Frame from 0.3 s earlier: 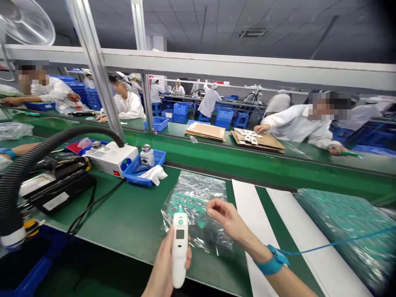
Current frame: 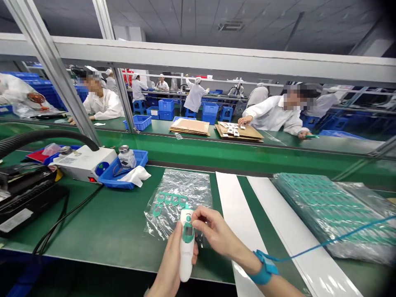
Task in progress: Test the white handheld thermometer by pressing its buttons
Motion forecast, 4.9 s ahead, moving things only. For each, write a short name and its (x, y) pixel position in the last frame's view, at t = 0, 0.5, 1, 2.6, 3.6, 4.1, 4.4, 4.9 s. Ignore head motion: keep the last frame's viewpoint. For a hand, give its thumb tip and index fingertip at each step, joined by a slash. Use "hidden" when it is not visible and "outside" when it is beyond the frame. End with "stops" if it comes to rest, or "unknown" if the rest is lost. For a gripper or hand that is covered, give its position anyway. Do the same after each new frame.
white handheld thermometer: (186, 245) (194, 263) (213, 264) (223, 256) (117, 286) outside outside (157, 269)
teal display faceplate: (188, 232) (196, 257) (213, 257) (224, 246) (114, 286) outside outside (158, 255)
left hand: (180, 222)/(193, 236) (194, 245)/(199, 258) (210, 240)/(223, 263) (221, 241)/(223, 241) (106, 266)/(129, 265) outside outside/(17, 291) (150, 244)/(167, 254)
right hand: (193, 221)/(195, 227) (202, 251)/(205, 228) (239, 238)/(234, 229) (244, 227)/(245, 235) (227, 232)/(229, 242) unknown

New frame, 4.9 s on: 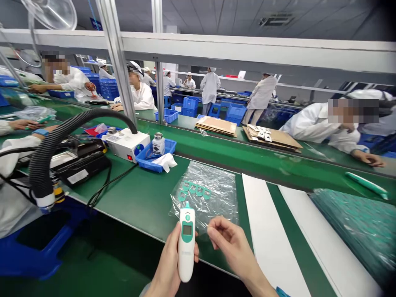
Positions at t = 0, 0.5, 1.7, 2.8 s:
white handheld thermometer: (186, 243) (200, 245) stops
teal display faceplate: (187, 232) (203, 233) stops
left hand: (180, 220)/(195, 234) (197, 224)/(209, 233) (207, 234)/(207, 224) (206, 235)/(207, 226)

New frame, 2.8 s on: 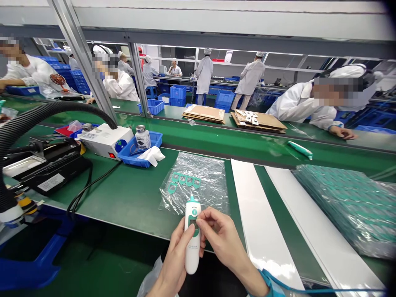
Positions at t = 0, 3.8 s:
white handheld thermometer: (192, 236) (209, 127)
white handheld thermometer: (300, 149) outside
left hand: (195, 224)/(197, 216) (16, 247)/(36, 237)
right hand: (198, 218)/(199, 226) (199, 177)/(203, 182)

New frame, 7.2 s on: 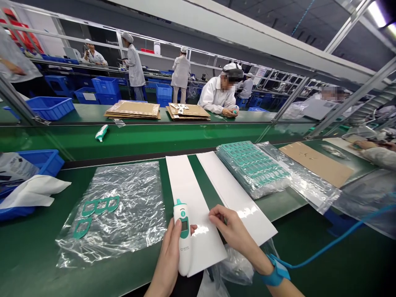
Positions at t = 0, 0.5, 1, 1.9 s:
white handheld thermometer: (183, 237) (167, 242) (163, 245) (162, 246)
teal display faceplate: (184, 228) (168, 230) (163, 233) (162, 233)
left hand: (180, 219)/(185, 219) (160, 222)/(176, 231) (156, 225)/(171, 234) (163, 231)/(167, 221)
right hand: (210, 213)/(211, 221) (168, 225)/(173, 231) (161, 226)/(167, 230) (161, 225)/(164, 230)

